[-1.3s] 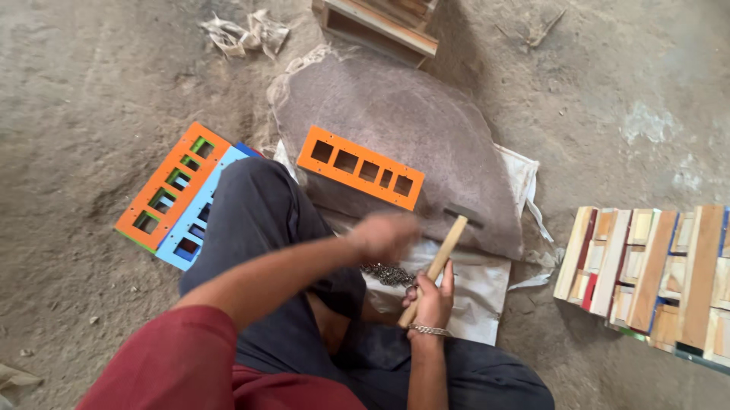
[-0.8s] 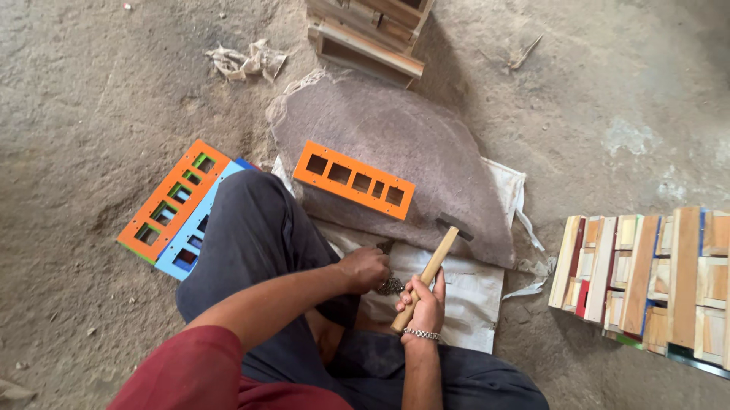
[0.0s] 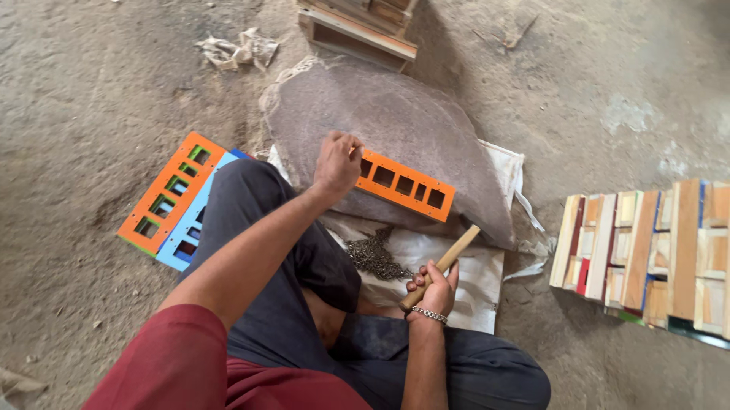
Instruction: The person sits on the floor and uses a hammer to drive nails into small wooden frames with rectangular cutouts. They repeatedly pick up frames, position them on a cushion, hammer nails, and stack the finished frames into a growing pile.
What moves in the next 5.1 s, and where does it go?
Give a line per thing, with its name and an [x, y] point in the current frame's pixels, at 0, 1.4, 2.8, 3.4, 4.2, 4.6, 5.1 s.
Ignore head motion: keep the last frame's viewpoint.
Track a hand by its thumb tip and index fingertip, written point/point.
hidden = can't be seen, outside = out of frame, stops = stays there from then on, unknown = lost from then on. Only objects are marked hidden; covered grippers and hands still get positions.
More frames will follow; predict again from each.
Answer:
hammer with wooden handle: [449, 257] [404, 211] [397, 187] [393, 188] [408, 164] [380, 182] [385, 186]
left hand: [361, 149]/[360, 152] [371, 153]/[376, 151] [370, 153]/[366, 118] [370, 155]/[364, 116] [363, 151]/[357, 114] [357, 145]/[356, 114] [360, 141]/[354, 108]
right hand: [431, 264]/[454, 252] [386, 258]/[414, 227] [381, 232]/[402, 200] [381, 233]/[401, 199] [396, 217]/[423, 181] [380, 219]/[400, 190] [378, 225]/[399, 196]

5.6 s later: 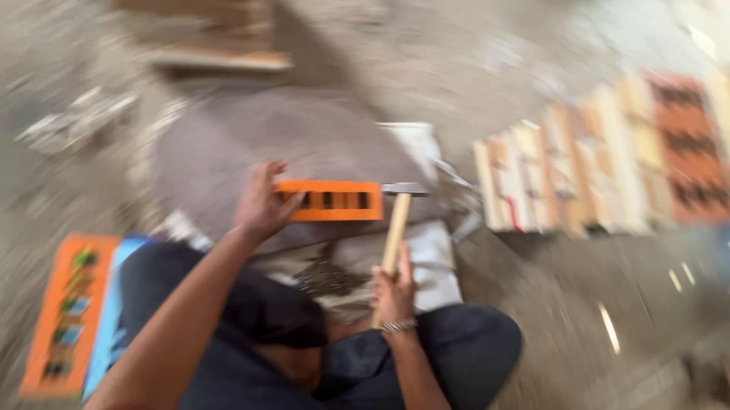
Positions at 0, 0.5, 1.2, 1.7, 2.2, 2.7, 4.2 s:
hammer with wooden handle: [395, 237] [388, 248] [381, 246] [374, 240] hidden hidden [378, 233]
wooden box with orange cutout face: [321, 202] [301, 186] [328, 174] [712, 122] outside outside hidden
left hand: [298, 199]/[282, 162] [311, 221]/[283, 181] [337, 230]/[331, 190] [691, 209]/[693, 155] outside outside outside
right hand: [374, 269]/[402, 243] [375, 261]/[392, 245] [367, 258]/[385, 246] [357, 253]/[377, 243] [385, 273]/[399, 266] [407, 269]/[416, 264] [348, 239]/[352, 242]

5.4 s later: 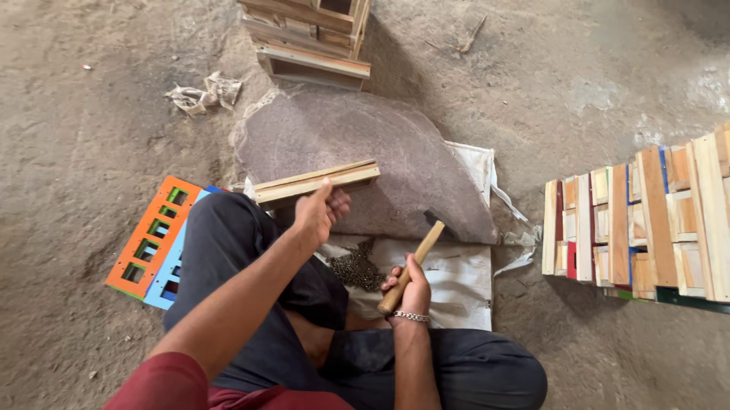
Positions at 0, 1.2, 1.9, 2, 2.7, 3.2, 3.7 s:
hammer with wooden handle: [419, 256] [410, 216] [350, 221] [349, 208] [404, 233] [420, 236] [420, 239]
plain open wooden frame: [316, 184] [324, 184] [365, 188] [369, 188] [361, 189] [356, 182] [356, 182]
orange cutout plate: [154, 236] [154, 236] [154, 236] [154, 236] [154, 236] [152, 230] [144, 197]
left hand: [334, 185]/[341, 192] [309, 191]/[317, 169] [318, 198]/[313, 186] [326, 203]/[316, 186] [322, 182]/[311, 177] [151, 205]/[144, 203] [130, 207]/[132, 210]
right hand: [412, 256]/[407, 258] [387, 254]/[417, 224] [346, 275]/[369, 234] [337, 269]/[360, 234] [381, 261]/[417, 234] [402, 243]/[423, 232] [398, 252]/[427, 241]

